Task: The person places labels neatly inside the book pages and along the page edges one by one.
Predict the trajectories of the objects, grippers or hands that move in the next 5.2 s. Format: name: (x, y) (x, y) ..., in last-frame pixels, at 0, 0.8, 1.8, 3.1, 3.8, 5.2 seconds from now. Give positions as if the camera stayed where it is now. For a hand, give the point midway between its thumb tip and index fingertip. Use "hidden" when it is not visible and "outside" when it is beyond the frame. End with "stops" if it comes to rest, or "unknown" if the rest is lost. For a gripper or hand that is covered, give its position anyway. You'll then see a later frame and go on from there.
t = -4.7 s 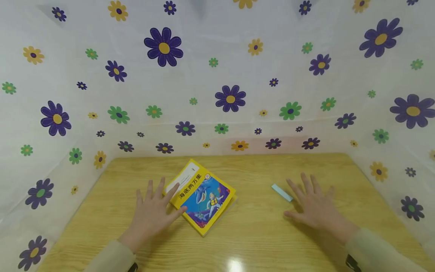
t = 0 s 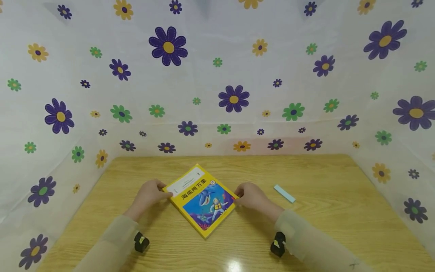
yellow paperback book: (202, 200) (203, 200) (213, 202) (228, 206) stops
left hand: (165, 189) (166, 186) (178, 179) (199, 175) (200, 179) (203, 185)
right hand: (227, 196) (228, 196) (235, 204) (244, 223) (245, 228) (244, 229)

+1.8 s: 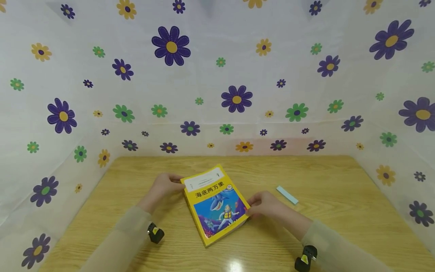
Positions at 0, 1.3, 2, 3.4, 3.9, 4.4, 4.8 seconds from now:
yellow paperback book: (215, 203) (230, 207) stops
left hand: (180, 180) (201, 175) (202, 179) (205, 186) (213, 193) (227, 203) (230, 209)
right hand: (237, 205) (247, 224) (247, 229) stops

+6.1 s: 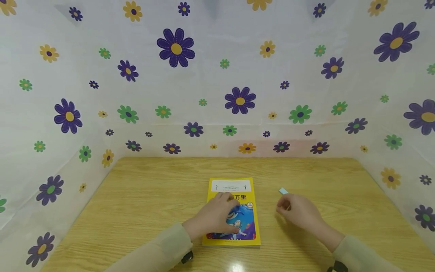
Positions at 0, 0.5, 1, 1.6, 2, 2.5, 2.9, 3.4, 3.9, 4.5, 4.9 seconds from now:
right hand: (267, 205) (272, 200) (277, 196) (278, 194) (276, 194) (277, 194) (279, 195) (278, 198) (277, 200) (274, 201) (273, 202)

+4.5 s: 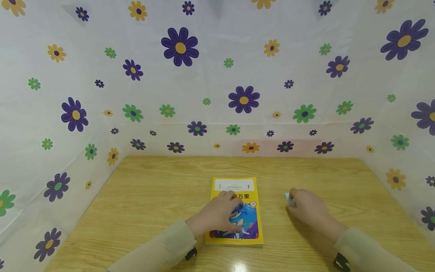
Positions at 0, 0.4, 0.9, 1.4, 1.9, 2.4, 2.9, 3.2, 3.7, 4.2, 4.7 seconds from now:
left hand: (235, 212) (235, 212) (235, 212) (235, 212) (235, 214) (235, 216) (236, 219) (235, 225) (233, 229) stops
right hand: (277, 200) (277, 202) (276, 200) (276, 200) (274, 200) (268, 202) (264, 203) (263, 204) (262, 206) stops

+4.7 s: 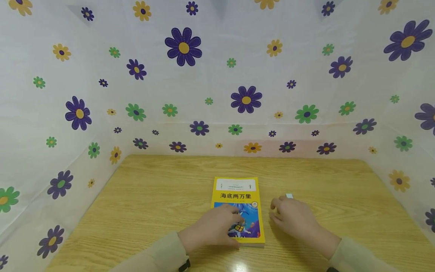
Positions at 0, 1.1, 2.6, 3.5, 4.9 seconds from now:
left hand: (235, 229) (227, 211) (217, 205) (221, 208) (208, 191)
right hand: (262, 208) (259, 202) (237, 192) (224, 190) (209, 191)

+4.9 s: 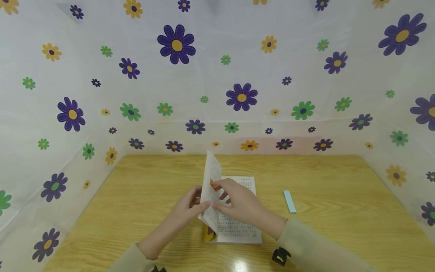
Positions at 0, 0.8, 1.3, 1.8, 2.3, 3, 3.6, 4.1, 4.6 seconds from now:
yellow paperback book: (228, 208) (224, 207) (220, 207) (218, 206) (215, 207) stops
left hand: (204, 190) (190, 190) (183, 190) (182, 195) (186, 202) (188, 205) (187, 204) (184, 205) (191, 207)
right hand: (206, 190) (201, 194) (200, 199) (200, 203) (199, 207) (207, 208) (216, 207) (222, 208) (225, 212)

